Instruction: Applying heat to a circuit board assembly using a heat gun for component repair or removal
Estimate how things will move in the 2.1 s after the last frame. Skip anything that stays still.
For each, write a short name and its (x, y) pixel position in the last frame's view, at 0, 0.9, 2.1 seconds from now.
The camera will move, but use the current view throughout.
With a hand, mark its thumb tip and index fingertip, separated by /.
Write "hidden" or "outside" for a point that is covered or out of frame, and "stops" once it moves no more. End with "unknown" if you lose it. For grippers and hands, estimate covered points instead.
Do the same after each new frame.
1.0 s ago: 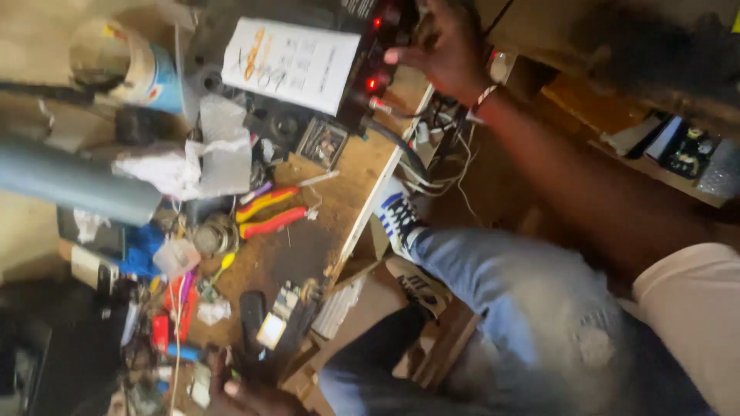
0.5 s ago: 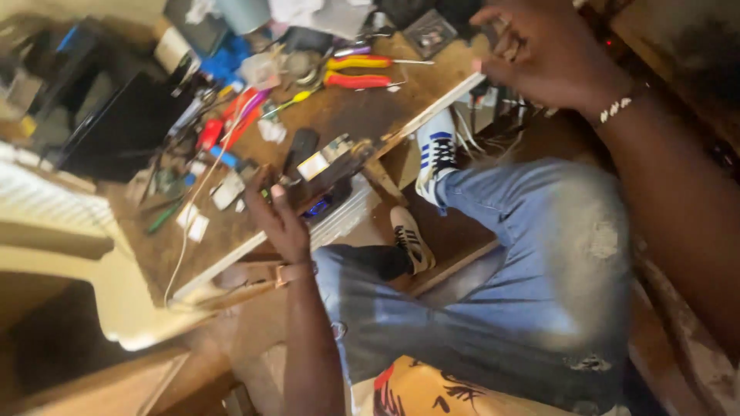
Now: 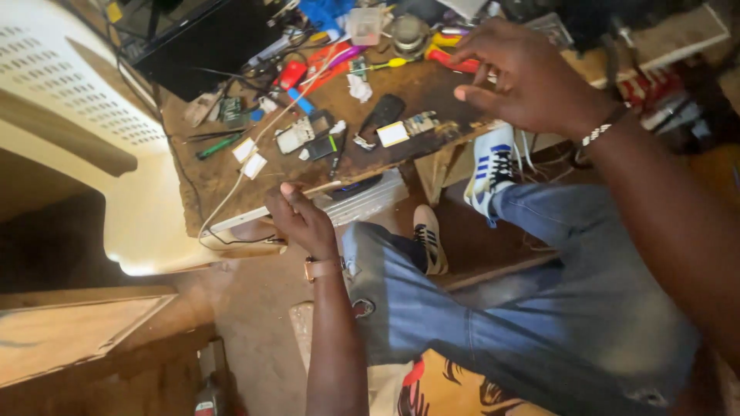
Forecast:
left hand: (283, 190)/(304, 189) (298, 134)/(291, 114) (287, 132)/(285, 123)
right hand: (459, 92)/(451, 62) (494, 80)/(491, 46) (486, 106)/(474, 74)

